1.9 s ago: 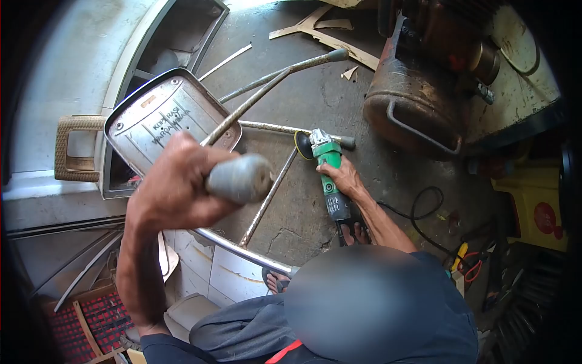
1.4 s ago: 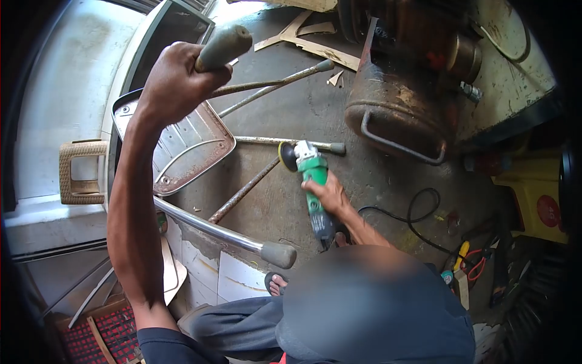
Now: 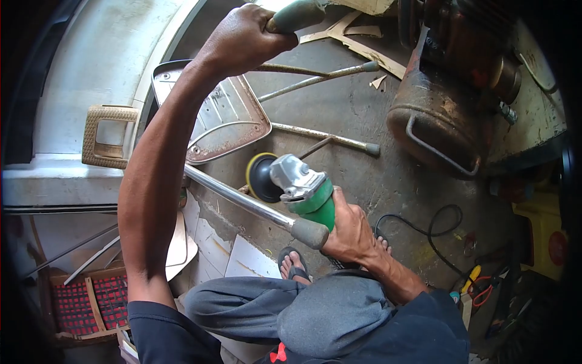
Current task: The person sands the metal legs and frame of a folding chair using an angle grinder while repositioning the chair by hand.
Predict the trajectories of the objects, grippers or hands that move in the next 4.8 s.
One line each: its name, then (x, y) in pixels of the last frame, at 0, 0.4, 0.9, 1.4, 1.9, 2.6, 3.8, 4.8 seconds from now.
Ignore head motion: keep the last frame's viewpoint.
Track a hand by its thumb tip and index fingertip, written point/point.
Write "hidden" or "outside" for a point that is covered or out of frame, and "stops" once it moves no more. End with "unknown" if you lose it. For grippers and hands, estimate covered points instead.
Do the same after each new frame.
metal folding chair: (223, 118) (218, 128) (215, 132) (224, 120) (249, 99) (245, 93) (214, 128) (205, 174)
green angle grinder: (315, 204) (313, 187) (293, 173) (350, 156) (332, 185) (352, 163) (362, 180) (324, 141)
left hand: (288, 38)/(269, 41) (292, 58)/(266, 61) (288, 70)/(276, 67) (287, 46)/(265, 49) (299, 22)/(281, 23) (294, 5)/(285, 5) (214, 127)/(195, 124) (188, 101)/(187, 120)
right hand: (303, 228)/(326, 197) (315, 212)/(324, 178) (300, 197)/(317, 169) (344, 171)/(353, 157) (326, 202)/(339, 181) (345, 165)/(347, 164) (355, 183)/(355, 185) (309, 141)/(322, 137)

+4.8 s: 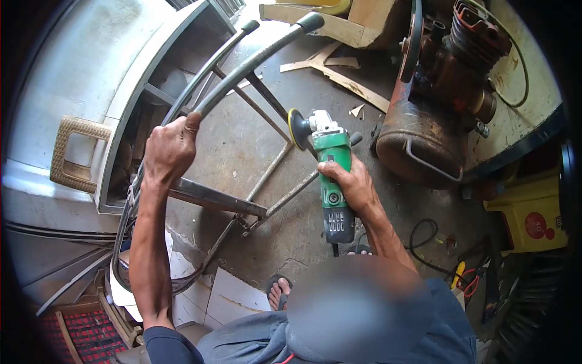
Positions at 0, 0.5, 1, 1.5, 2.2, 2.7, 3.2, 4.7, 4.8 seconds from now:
metal folding chair: (209, 198) (213, 191) (208, 193) (210, 185) (211, 183) (208, 183) (209, 181) (204, 184) (204, 185)
green angle grinder: (334, 164) (344, 174) (305, 134) (328, 170) (290, 127) (300, 111) (342, 149) (318, 174) (311, 167)
left hand: (199, 113)/(187, 137) (199, 105)/(187, 129) (190, 101)/(185, 130) (190, 94)/(182, 128) (189, 90)/(181, 124) (187, 91)/(181, 123) (190, 90)/(183, 121) (189, 87)/(185, 117) (189, 86)/(186, 117)
right hand: (323, 163)/(327, 160) (336, 173)/(338, 176) (288, 140)/(310, 128) (316, 174)/(328, 171) (270, 137)/(301, 123) (284, 116)/(306, 107) (335, 145)/(338, 155) (306, 174)/(316, 172) (296, 166)/(311, 161)

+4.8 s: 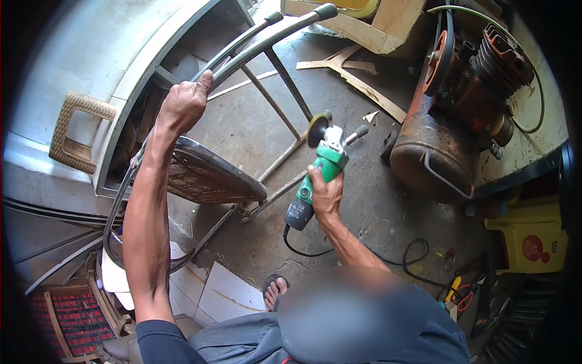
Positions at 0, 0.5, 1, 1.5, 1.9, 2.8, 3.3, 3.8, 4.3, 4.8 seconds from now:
metal folding chair: (214, 177) (184, 193) (205, 187) (203, 186) (198, 198) (260, 208) (241, 206) (237, 222) stops
green angle grinder: (325, 168) (353, 191) (341, 223) (357, 232) (357, 252) (388, 260) (374, 224) (338, 268) (336, 268) (333, 244)
left hand: (210, 70)/(201, 103) (173, 113)/(165, 140) (169, 91)/(174, 102) (175, 94)/(177, 103) (180, 105)/(182, 115) (268, 116)/(264, 117) (295, 255)/(290, 247) (279, 280)/(279, 273) stops
right hand: (311, 166)/(325, 163) (336, 209)/(358, 177) (334, 243)/(350, 210) (349, 254)/(366, 219) (350, 270)/(363, 235) (379, 284)/(395, 247) (370, 246)/(383, 214) (353, 281)/(342, 252) (353, 277)/(340, 249) (350, 254)/(339, 227)

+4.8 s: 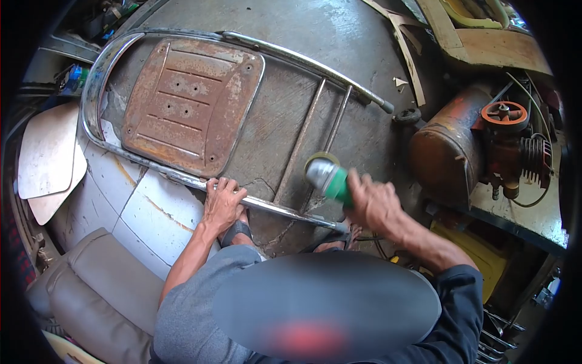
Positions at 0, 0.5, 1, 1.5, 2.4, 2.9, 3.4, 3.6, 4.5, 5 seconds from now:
metal folding chair: (207, 109) (208, 111) (208, 107) (206, 110) (209, 109) (225, 95) (222, 91) (222, 91) (228, 33) (215, 72)
green angle grinder: (338, 186) (331, 212) (356, 161) (368, 137) (344, 218) (383, 192) (393, 217) (387, 215) (392, 222) (340, 161)
left hand: (241, 206)/(244, 196) (241, 205)/(244, 195) (243, 206)/(245, 194) (245, 208)/(246, 194) (244, 208)/(245, 193) (284, 181)/(283, 171) (161, 70)/(154, 66) (204, 31)/(197, 21) outside outside
right hand: (354, 204)/(355, 171) (344, 225)/(347, 192) (359, 183)/(371, 158) (365, 162)/(380, 140) (346, 232)/(355, 202) (377, 211)/(389, 190) (384, 230)/(393, 208) (381, 231)/(388, 209) (383, 234)/(391, 211) (332, 182)/(355, 164)

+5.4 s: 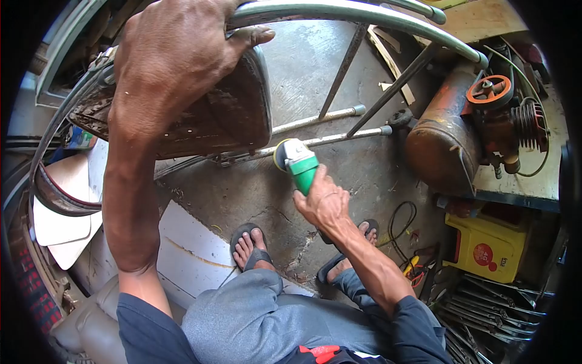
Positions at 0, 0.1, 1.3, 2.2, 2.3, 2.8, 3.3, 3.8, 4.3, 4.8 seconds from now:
metal folding chair: (223, 114) (224, 113) (225, 86) (202, 93) (200, 95) (201, 95) (199, 98) (202, 97) (201, 101) (202, 103)
green angle grinder: (305, 173) (336, 164) (338, 167) (279, 197) (296, 191) (246, 195) (268, 195) (297, 176) (292, 159) (341, 136)
left hand: (283, 33)/(247, 9) (279, 30)/(243, 3) outside outside outside outside outside stops
right hand: (300, 192)/(324, 171) (326, 179)/(350, 166) (319, 180)/(346, 167) (279, 215)/(298, 185) (290, 211)/(311, 182) (251, 215)/(265, 181) (273, 212)/(285, 179) (299, 196)/(316, 163) (293, 179)/(313, 157) (335, 154)/(356, 140)

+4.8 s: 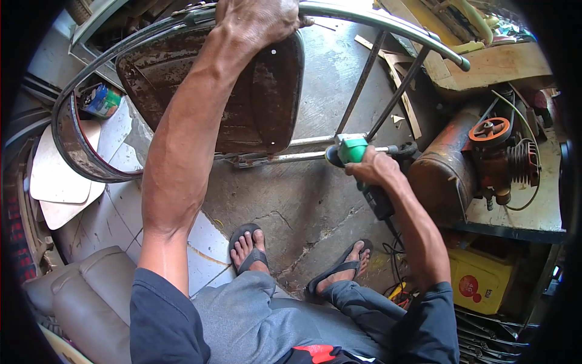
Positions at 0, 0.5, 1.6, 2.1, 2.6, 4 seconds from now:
metal folding chair: (255, 96) (251, 108) (197, 85) (199, 88) (261, 98) (350, 169)
green angle grinder: (355, 155) (330, 149) (332, 144) (341, 152) (352, 181) (400, 224)
left hand: (309, 14)/(283, 9) (295, 19)/(279, 15) (294, 20)/(292, 28) (295, 25)/(292, 31) (309, 25)/(279, 11) (311, 154)/(363, 120)
right hand: (348, 169)/(367, 160) (325, 166)/(343, 163) (326, 153)/(344, 151) (331, 164)/(348, 162) (343, 194)/(366, 187) (392, 233)/(408, 226)

